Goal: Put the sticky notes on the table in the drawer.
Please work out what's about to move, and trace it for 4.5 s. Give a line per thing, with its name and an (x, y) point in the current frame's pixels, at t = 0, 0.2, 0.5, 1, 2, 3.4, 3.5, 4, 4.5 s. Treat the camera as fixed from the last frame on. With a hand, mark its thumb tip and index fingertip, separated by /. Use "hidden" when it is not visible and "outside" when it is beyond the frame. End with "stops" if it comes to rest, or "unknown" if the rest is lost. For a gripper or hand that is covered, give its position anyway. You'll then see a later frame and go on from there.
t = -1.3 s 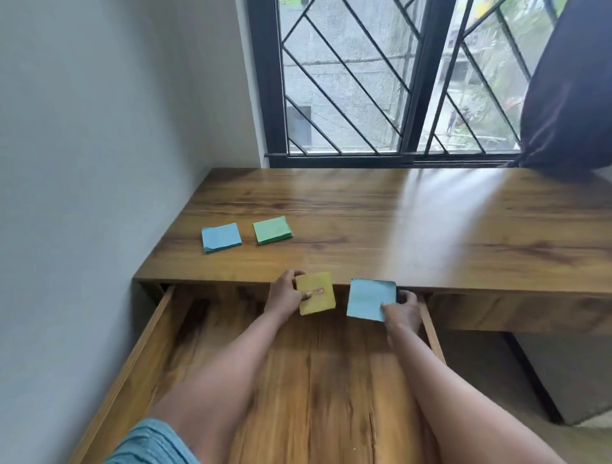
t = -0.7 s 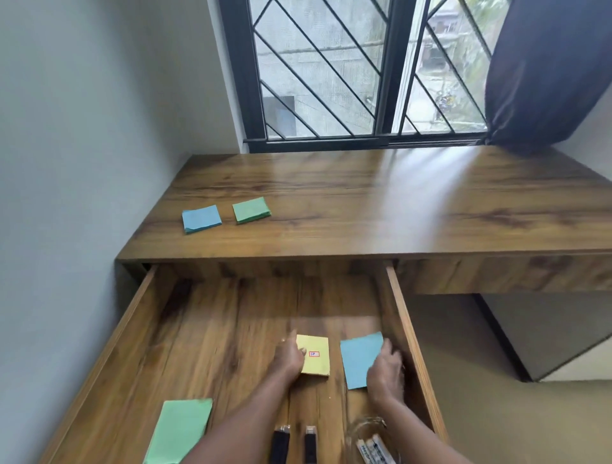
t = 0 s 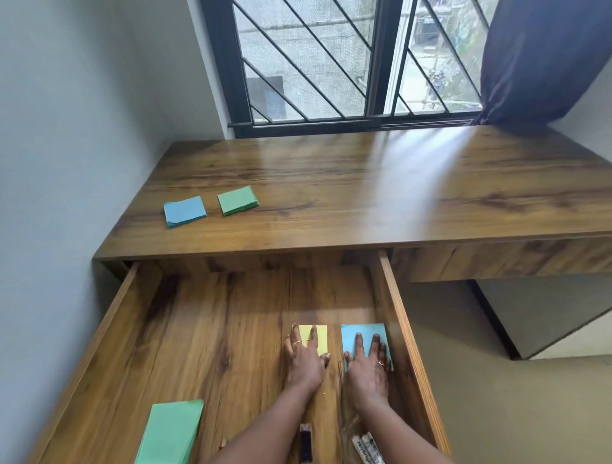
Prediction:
thick blue sticky note pad: (185, 211) (185, 211) (185, 211) (185, 211) (185, 209) (174, 303) (174, 323) (171, 354) (171, 360)
green sticky note pad: (237, 200) (237, 200) (237, 200) (237, 200) (229, 198) (227, 271) (225, 302) (238, 354) (232, 356)
left hand: (326, 353)/(311, 321) (327, 354)/(311, 322) (327, 353)/(311, 322) (311, 355)/(292, 326) (181, 205)/(164, 191) (165, 310)/(154, 300) (164, 331)/(153, 322) (174, 370)/(144, 360) (167, 380)/(148, 361)
right hand: (350, 354)/(362, 330) (351, 355)/(363, 331) (351, 354)/(362, 330) (349, 349)/(354, 323) (228, 197)/(251, 195) (244, 286)/(256, 275) (241, 310)/(256, 296) (247, 371)/(265, 363) (242, 374)/(268, 368)

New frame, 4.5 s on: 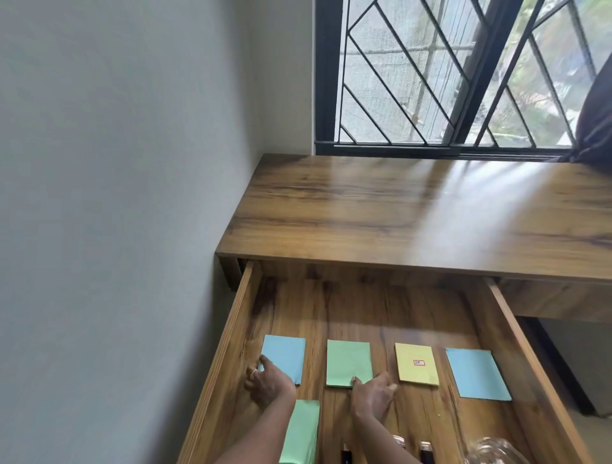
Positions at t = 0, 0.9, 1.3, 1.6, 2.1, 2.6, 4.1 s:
thick blue sticky note pad: (283, 358) (283, 375) (283, 375) (283, 375) (283, 375) (283, 375) hidden
green sticky note pad: (349, 363) (353, 377) (353, 377) (353, 377) (353, 377) (353, 377) hidden
wooden desk drawer: (375, 390) (375, 390) (375, 390) (379, 387) (391, 379) (376, 301) (368, 276)

